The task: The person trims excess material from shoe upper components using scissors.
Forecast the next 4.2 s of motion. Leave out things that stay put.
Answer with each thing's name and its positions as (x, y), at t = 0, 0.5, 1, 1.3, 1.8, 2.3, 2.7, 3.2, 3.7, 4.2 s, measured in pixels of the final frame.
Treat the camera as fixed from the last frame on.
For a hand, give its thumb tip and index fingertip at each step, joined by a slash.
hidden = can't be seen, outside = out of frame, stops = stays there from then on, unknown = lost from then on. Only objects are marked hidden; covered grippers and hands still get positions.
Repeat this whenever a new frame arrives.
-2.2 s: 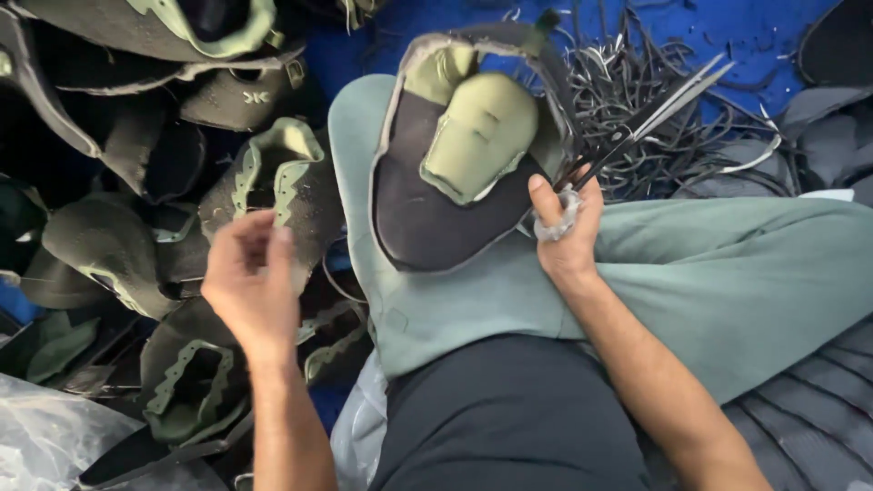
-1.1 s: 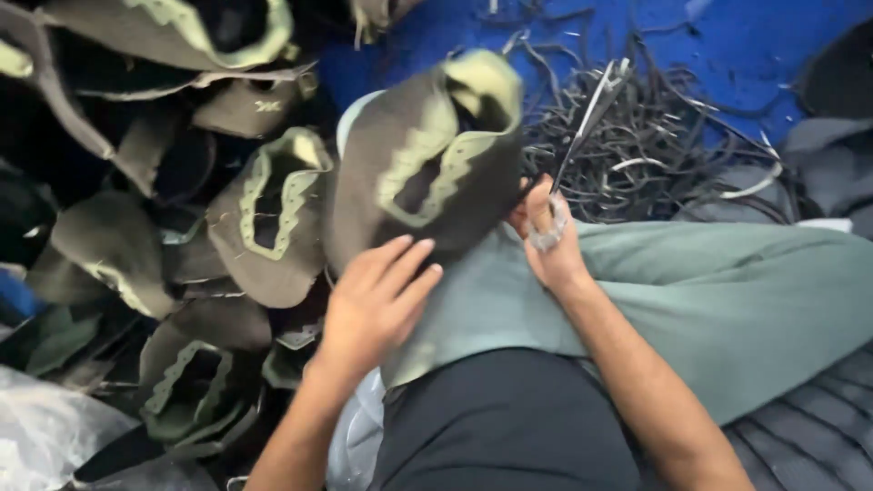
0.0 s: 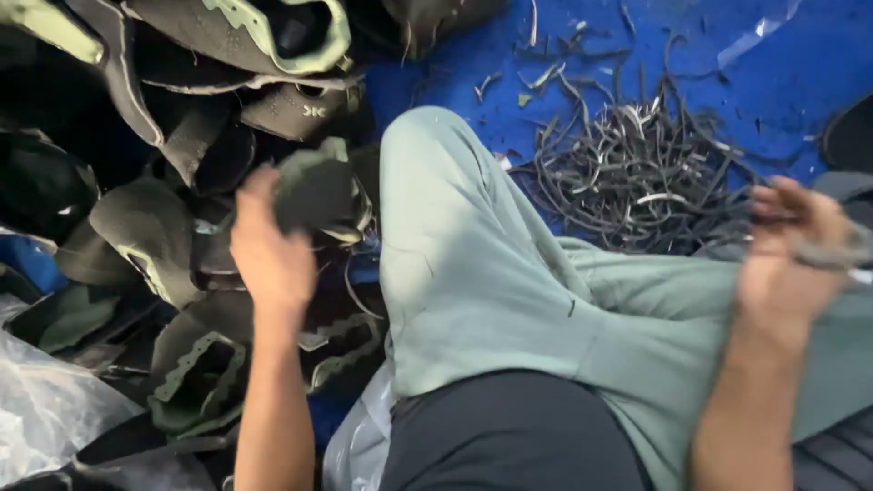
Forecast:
scissors with black handles: hidden hidden (602, 234) (496, 300) (507, 267) (594, 263) (522, 292) (510, 275) (508, 275) (501, 278)
dark shoe upper with green lining: hidden (444, 115) (431, 55) (375, 86) (251, 98) (455, 179) (466, 164) (468, 165) (471, 165) (475, 168)
left hand: (296, 231)/(273, 172) outside (351, 44)/(352, 13) (254, 91)/(273, 62) (137, 133)/(185, 76) (496, 282)/(485, 219) (453, 243)/(425, 205) (430, 216)/(434, 196) (437, 212)/(432, 206) (408, 209)/(399, 189)
right hand: (833, 200)/(812, 198) (637, 220)/(631, 217) (562, 278)/(567, 271) (583, 375)/(493, 378) (584, 314)/(512, 342) (573, 329)/(559, 307) (587, 352)/(558, 361) (585, 317)/(553, 337) (589, 313)/(553, 335) (561, 331)/(543, 340)

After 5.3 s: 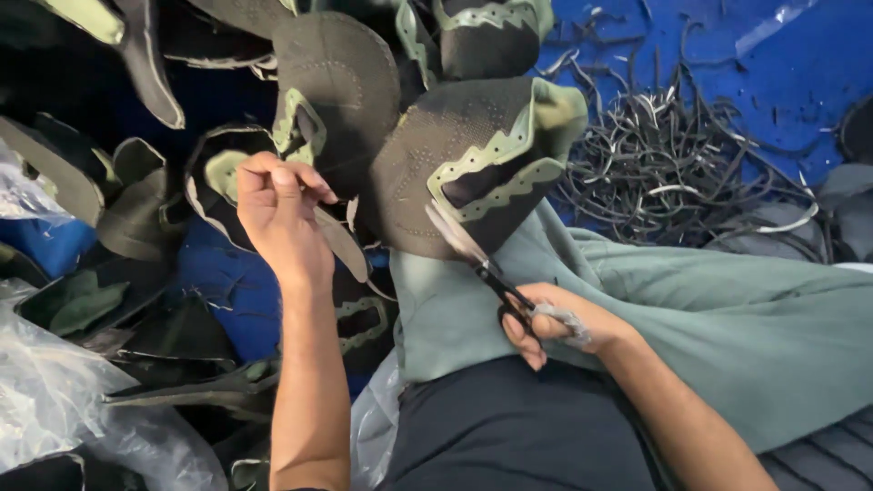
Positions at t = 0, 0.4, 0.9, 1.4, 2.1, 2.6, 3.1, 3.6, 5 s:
scissors with black handles: (487, 271) (427, 207) (607, 249) (557, 287) (508, 257) (503, 253) (481, 231) (482, 246) (552, 232)
dark shoe upper with green lining: (471, 164) (471, 164) (497, 122) (475, 149) (486, 154) (487, 156) (495, 161) (507, 173) (496, 188)
left hand: (280, 165)/(282, 164) (270, 175)/(269, 185) (463, 180)/(416, 155) (464, 241)/(468, 209) (441, 181)/(436, 176) (438, 173)/(434, 154) (365, 172)/(371, 163) (458, 117)/(465, 112) (428, 177)/(423, 151)
right hand: (543, 329)/(523, 335) (466, 272)/(471, 282) (605, 323)/(569, 314) (557, 364)/(538, 335) (570, 307)/(528, 328) (562, 306)/(527, 323) (520, 294)/(513, 311) (498, 303)/(505, 313) (584, 286)/(528, 293)

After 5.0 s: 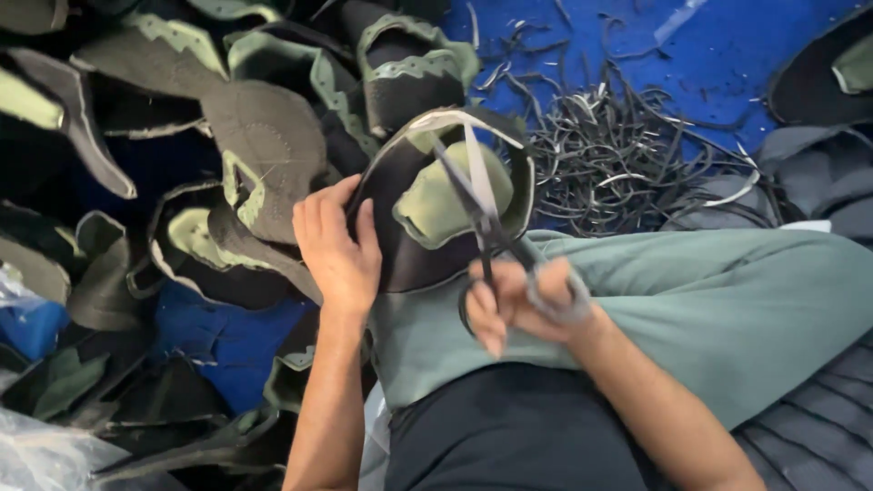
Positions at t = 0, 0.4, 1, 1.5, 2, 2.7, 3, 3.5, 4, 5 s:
scissors with black handles: (490, 229) (587, 223) (610, 185) (605, 208) (600, 235) (605, 222) (611, 222) (635, 196) (610, 168) (571, 218)
dark shoe upper with green lining: (436, 198) (475, 196) (501, 258) (514, 261) (496, 263) (490, 268) (497, 268) (534, 283) (447, 241) (440, 252)
left hand: (367, 201)/(352, 178) (379, 281)/(389, 283) (462, 307)/(459, 289) (529, 305)/(506, 197) (511, 289)/(512, 196) (544, 271)/(538, 185) (557, 265)/(562, 162) (472, 308)/(462, 242) (398, 264)/(377, 219) (394, 262)/(379, 231)
right hand: (526, 275)/(482, 292) (574, 304)/(544, 292) (595, 232)/(573, 225) (582, 242)/(552, 234) (573, 239)/(542, 231) (569, 251)/(545, 241) (572, 251)/(550, 239) (587, 265)/(578, 242) (545, 240)/(547, 224) (590, 251)/(611, 251)

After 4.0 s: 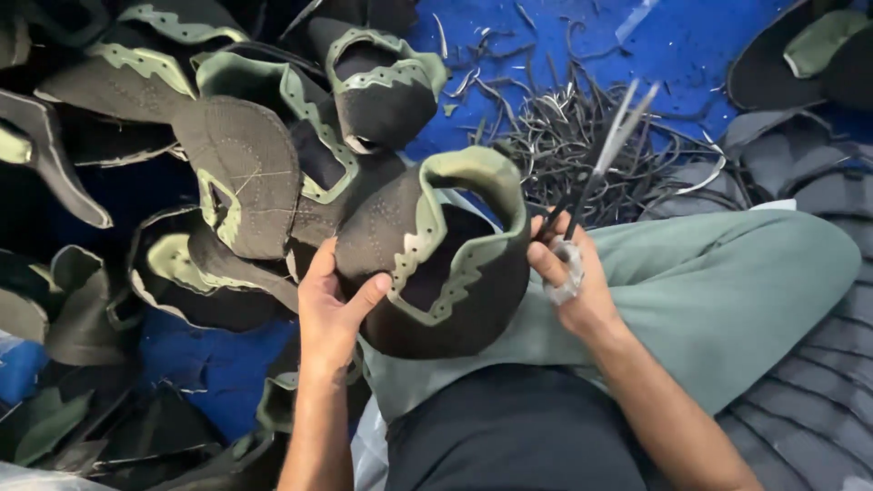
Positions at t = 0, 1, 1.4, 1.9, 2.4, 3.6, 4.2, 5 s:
scissors with black handles: (593, 177) (558, 226) (586, 223) (568, 180) (564, 196) (553, 193) (509, 241) (634, 248)
dark shoe upper with green lining: (436, 252) (430, 263) (440, 269) (444, 214) (439, 224) (437, 242) (454, 199) outside
left hand: (389, 277)/(366, 233) (385, 276)/(368, 244) (402, 291)/(383, 251) (453, 309)/(470, 265) (393, 291)/(378, 254) (402, 259)/(365, 209) (386, 239)/(389, 206) (717, 146)/(786, 92)
right hand: (532, 249)/(534, 233) (577, 258)/(597, 257) (552, 270)/(570, 272) (504, 260)/(506, 199) (509, 262)/(507, 218) (528, 269)/(498, 210) (509, 277)/(538, 276) (582, 246)/(576, 239)

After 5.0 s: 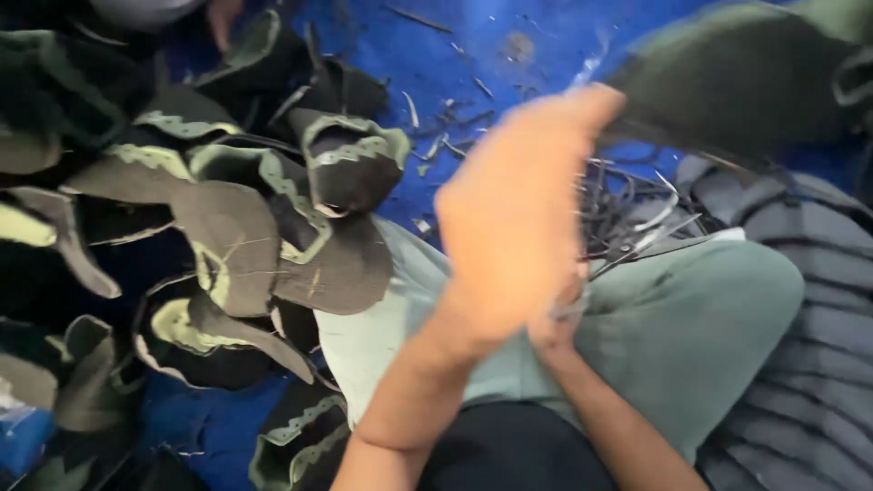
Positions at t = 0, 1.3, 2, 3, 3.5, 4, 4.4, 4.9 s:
scissors with black handles: (600, 266) (573, 232) (567, 226) (481, 275) (314, 255) (358, 233) (240, 371) (332, 233)
dark shoe upper with green lining: (730, 82) (823, 93) (823, 93) hidden hidden hidden hidden hidden
dark shoe upper with green lining: hidden hidden hidden (139, 161) (149, 190) outside outside outside
right hand: (551, 269)/(546, 262) (539, 254)/(523, 262) (533, 253)/(518, 264) (470, 337)/(466, 321) (391, 251)/(332, 337) (403, 263)/(367, 313) (327, 365)/(296, 454) (348, 269)/(357, 305)

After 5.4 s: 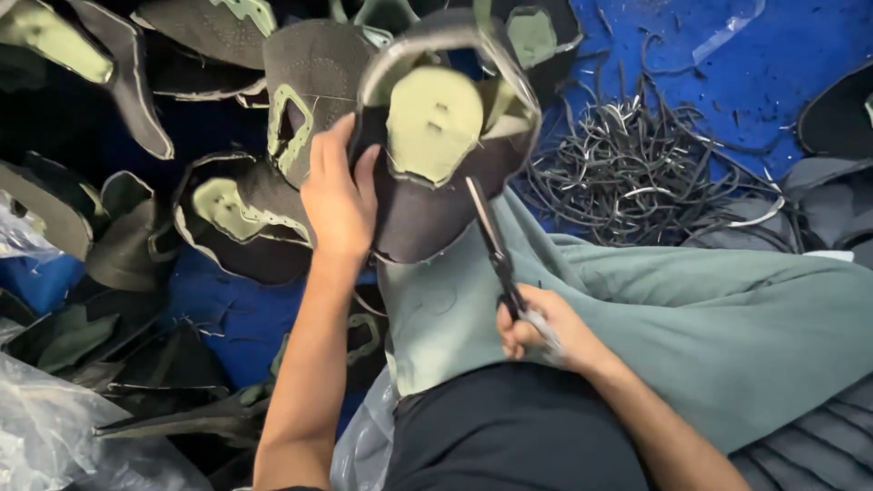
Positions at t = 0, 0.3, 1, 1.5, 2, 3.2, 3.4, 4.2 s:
scissors with black handles: (499, 259) (498, 252) (495, 268) (480, 251) (467, 254) (453, 238) (460, 241) (394, 220)
dark shoe upper with green lining: (443, 136) (446, 139) (430, 135) (436, 134) (422, 130) stops
left hand: (376, 154)/(355, 123) (407, 195)/(405, 163) (408, 186)/(404, 181) (376, 194)/(375, 180) (374, 187)/(381, 179) (383, 200)/(378, 195) (341, 192)/(344, 195) (315, 186)/(313, 177)
right hand: (519, 343)/(512, 329) (505, 309)/(511, 321) (565, 315)/(516, 327) (520, 296)/(518, 317) (520, 292)/(510, 323) (493, 283)/(492, 305) (500, 286)/(493, 310) (437, 244)/(430, 283)

